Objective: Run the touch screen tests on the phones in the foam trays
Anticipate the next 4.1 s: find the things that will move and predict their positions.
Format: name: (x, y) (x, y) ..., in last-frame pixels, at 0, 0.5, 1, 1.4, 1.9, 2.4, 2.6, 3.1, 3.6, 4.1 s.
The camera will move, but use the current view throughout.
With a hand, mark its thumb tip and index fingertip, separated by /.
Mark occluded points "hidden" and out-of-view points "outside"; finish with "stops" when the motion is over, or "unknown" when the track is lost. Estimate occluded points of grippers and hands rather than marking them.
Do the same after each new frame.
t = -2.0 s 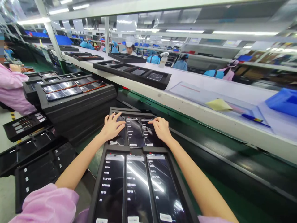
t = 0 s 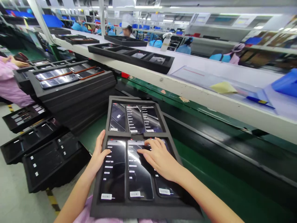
left hand: (108, 148)/(104, 131) (108, 149)/(104, 130) (126, 112)/(128, 110) (128, 112)/(131, 110) (129, 113)/(131, 111) (113, 123)/(111, 114) (109, 141)/(103, 128) (109, 146)/(104, 131) (109, 146)/(104, 131) (110, 150)/(104, 131)
right hand: (147, 152)/(139, 152) (152, 144)/(142, 141) (157, 107)/(150, 112) (157, 107)/(150, 110) (155, 108)/(148, 111) (168, 134)/(155, 135) (171, 154)/(158, 152) (165, 152)/(154, 150) (152, 154)/(143, 151) (153, 154)/(144, 149)

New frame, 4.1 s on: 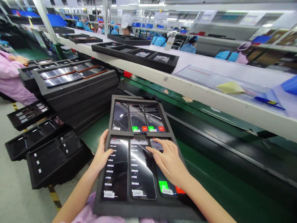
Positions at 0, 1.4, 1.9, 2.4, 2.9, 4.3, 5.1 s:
left hand: (113, 148)/(107, 130) (115, 158)/(117, 143) (139, 133)/(139, 127) (130, 110)/(132, 111) (132, 111)/(133, 112) (111, 153)/(106, 132) (137, 131)/(137, 129)
right hand: (157, 153)/(147, 148) (185, 188)/(170, 179) (159, 127)/(152, 130) (159, 105)/(152, 111) (159, 107)/(153, 114) (158, 154)/(145, 153) (158, 129)/(151, 130)

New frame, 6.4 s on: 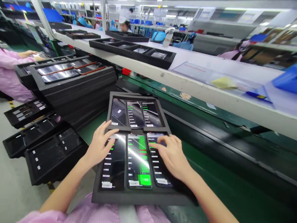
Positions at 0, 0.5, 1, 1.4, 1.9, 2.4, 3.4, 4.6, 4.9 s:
left hand: (113, 136)/(118, 129) (130, 114)/(131, 112) (117, 116)/(119, 110) (109, 146)/(103, 132) (107, 150)/(103, 132) (120, 140)/(123, 130) (106, 176)/(102, 151) (128, 118)/(131, 117) (127, 118)/(130, 116)
right hand: (160, 146)/(148, 145) (159, 109)/(150, 112) (166, 123)/(156, 123) (171, 155)/(158, 153) (150, 156)/(139, 153) (162, 133)/(153, 131) (170, 182)/(158, 179) (161, 114)/(152, 118) (159, 115)/(152, 116)

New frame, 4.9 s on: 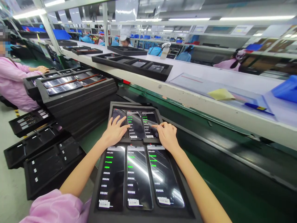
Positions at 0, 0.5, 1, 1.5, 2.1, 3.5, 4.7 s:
left hand: (126, 129)/(130, 126) (127, 130)/(131, 128) (127, 129)/(130, 125) (105, 160)/(113, 155) (92, 186)/(102, 183) (103, 170)/(111, 160) (124, 155)/(135, 132)
right hand: (158, 126)/(152, 127) (157, 127)/(150, 127) (156, 128)/(149, 131) (162, 177)/(150, 169) (145, 197)/(135, 185) (173, 179)/(169, 158) (139, 156)/(146, 129)

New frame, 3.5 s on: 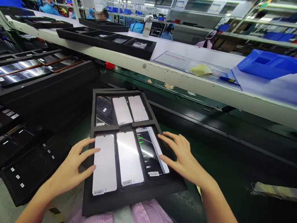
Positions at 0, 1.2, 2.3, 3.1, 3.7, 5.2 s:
left hand: (92, 163)/(100, 151) (113, 144)/(122, 119) (113, 140)/(124, 115) (119, 166)/(124, 152) (122, 167)/(127, 157) (91, 179)/(84, 157)
right hand: (161, 155)/(157, 138) (128, 141)/(133, 114) (138, 144)/(132, 114) (143, 140)/(139, 127) (157, 151)/(152, 146) (164, 174)/(150, 170)

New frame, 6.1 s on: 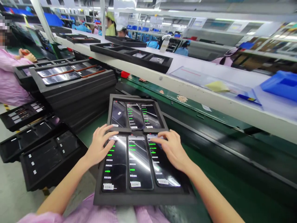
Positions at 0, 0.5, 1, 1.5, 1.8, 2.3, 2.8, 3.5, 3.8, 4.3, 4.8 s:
left hand: (113, 139)/(118, 134) (130, 122)/(131, 121) (129, 121)/(132, 122) (128, 120)/(130, 120) (129, 121)/(132, 121) (129, 121)/(132, 120) (111, 148)/(106, 134) (108, 165)/(100, 143) (105, 173)/(101, 146) (107, 169)/(102, 145) (111, 156)/(109, 140)
right hand: (161, 144)/(150, 141) (160, 118)/(151, 121) (161, 119)/(152, 122) (161, 119)/(152, 122) (161, 119)/(152, 122) (159, 120)/(150, 122) (175, 165)/(160, 162) (160, 183)/(145, 179) (152, 183)/(140, 177) (170, 176)/(155, 167) (175, 160)/(161, 158)

